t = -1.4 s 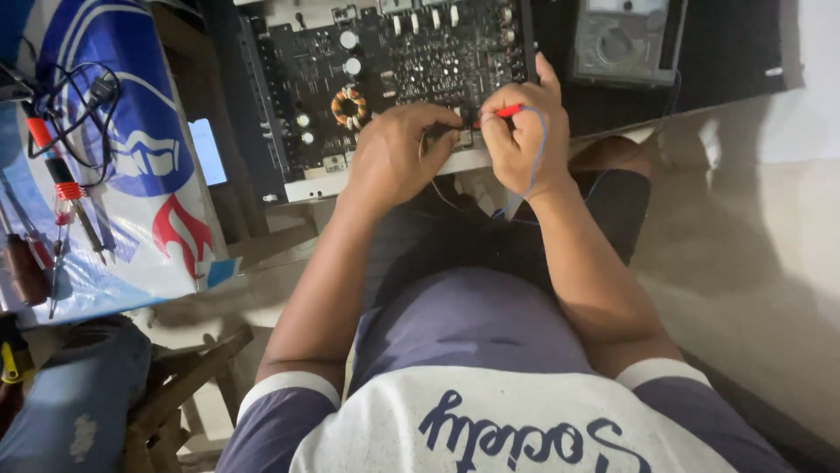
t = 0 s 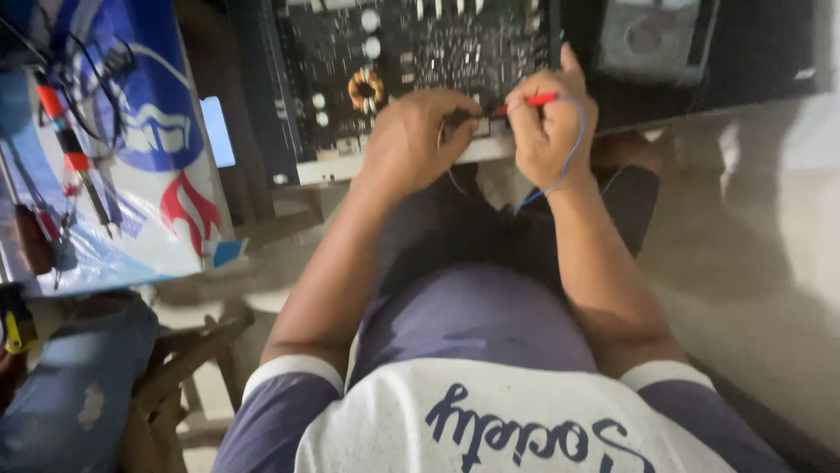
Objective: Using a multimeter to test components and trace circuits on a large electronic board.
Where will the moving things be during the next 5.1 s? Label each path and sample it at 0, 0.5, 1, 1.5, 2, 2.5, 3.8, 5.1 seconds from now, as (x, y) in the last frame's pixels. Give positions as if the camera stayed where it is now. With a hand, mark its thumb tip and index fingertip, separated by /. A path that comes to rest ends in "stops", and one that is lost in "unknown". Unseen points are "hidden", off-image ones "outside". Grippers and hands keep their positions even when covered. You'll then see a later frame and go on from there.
red multimeter probe: (529, 102) (524, 104) (523, 105) (520, 103) (523, 103) (521, 102) (555, 92) (523, 106)
right hand: (520, 93)/(516, 109) (519, 99)/(512, 113) (520, 97)/(511, 115) (515, 97)/(508, 110) (516, 96)/(510, 111) (515, 93)/(510, 115) (548, 89)/(533, 104) (516, 97)/(508, 113)

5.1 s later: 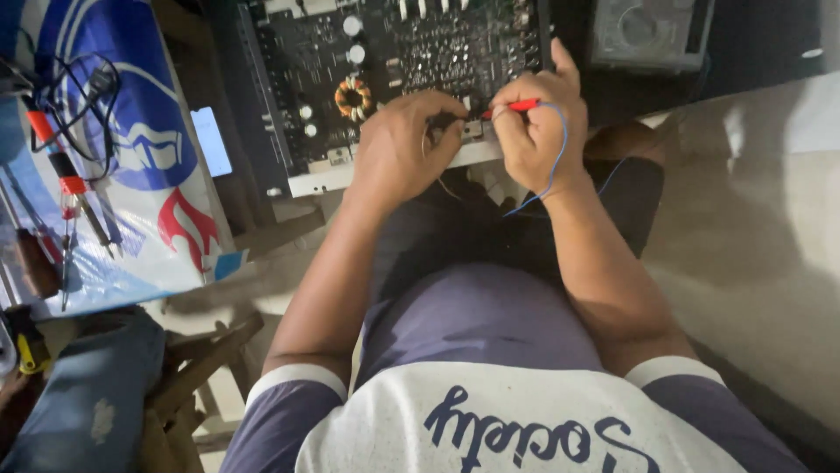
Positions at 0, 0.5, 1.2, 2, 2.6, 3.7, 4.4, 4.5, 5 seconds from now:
red multimeter probe: (514, 106) (514, 107) (512, 104) (512, 101) (499, 118) (660, 162) (649, 155) (649, 154) (646, 163)
black multimeter probe: (442, 120) (442, 121) (440, 118) (446, 110) hidden hidden (662, 138) (662, 137) hidden
large circuit board in metal chassis: (396, 71) (396, 71) (396, 71) (396, 71) (396, 71) (407, 116) (409, 85) (415, 86) (409, 74)
left hand: (455, 125)/(463, 114) (452, 126)/(461, 114) (454, 123)/(461, 110) (462, 118)/(462, 98) (461, 115)/(459, 96) (440, 247)/(413, 210) (347, 170)/(284, 78) (339, 148)/(291, 45) (351, 76)/outside
right hand: (507, 98)/(500, 115) (505, 102)/(499, 113) (505, 99)/(498, 116) (499, 102)/(496, 107) (488, 128)/(471, 107) (647, 147)/(657, 149) (636, 141)/(645, 141) (633, 139)/(643, 141) unknown

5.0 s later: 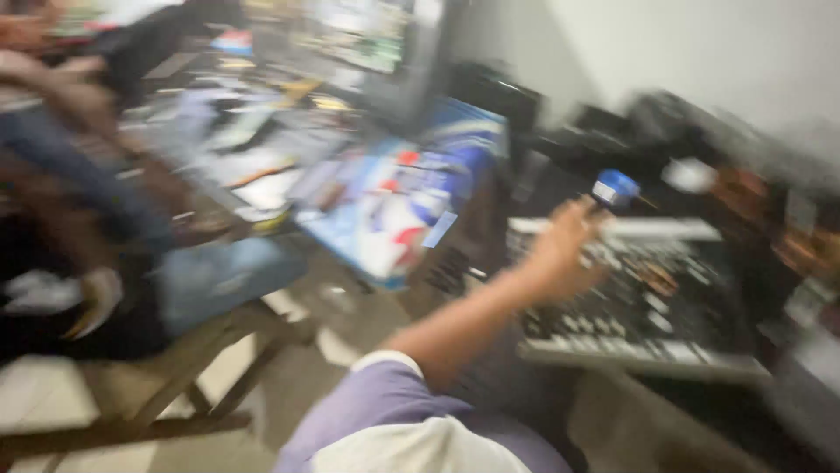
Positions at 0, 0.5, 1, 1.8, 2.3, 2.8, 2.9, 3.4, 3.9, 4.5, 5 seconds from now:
red multimeter probe: outside outside outside outside (731, 438) (694, 395) (699, 396) (687, 388) (679, 385) stops
black multimeter probe: hidden hidden hidden hidden hidden (619, 309) (631, 309) (630, 330) stops
large circuit board in metal chassis: (630, 296) (631, 304) (667, 300) stops
left hand: (595, 269)/(606, 217) (559, 240)/(532, 207) (604, 246)/(593, 205) (599, 368)/(628, 354) (647, 367)/(676, 342) (642, 319)/(646, 319) (649, 324)/(649, 325) (641, 342)/(651, 340) stops

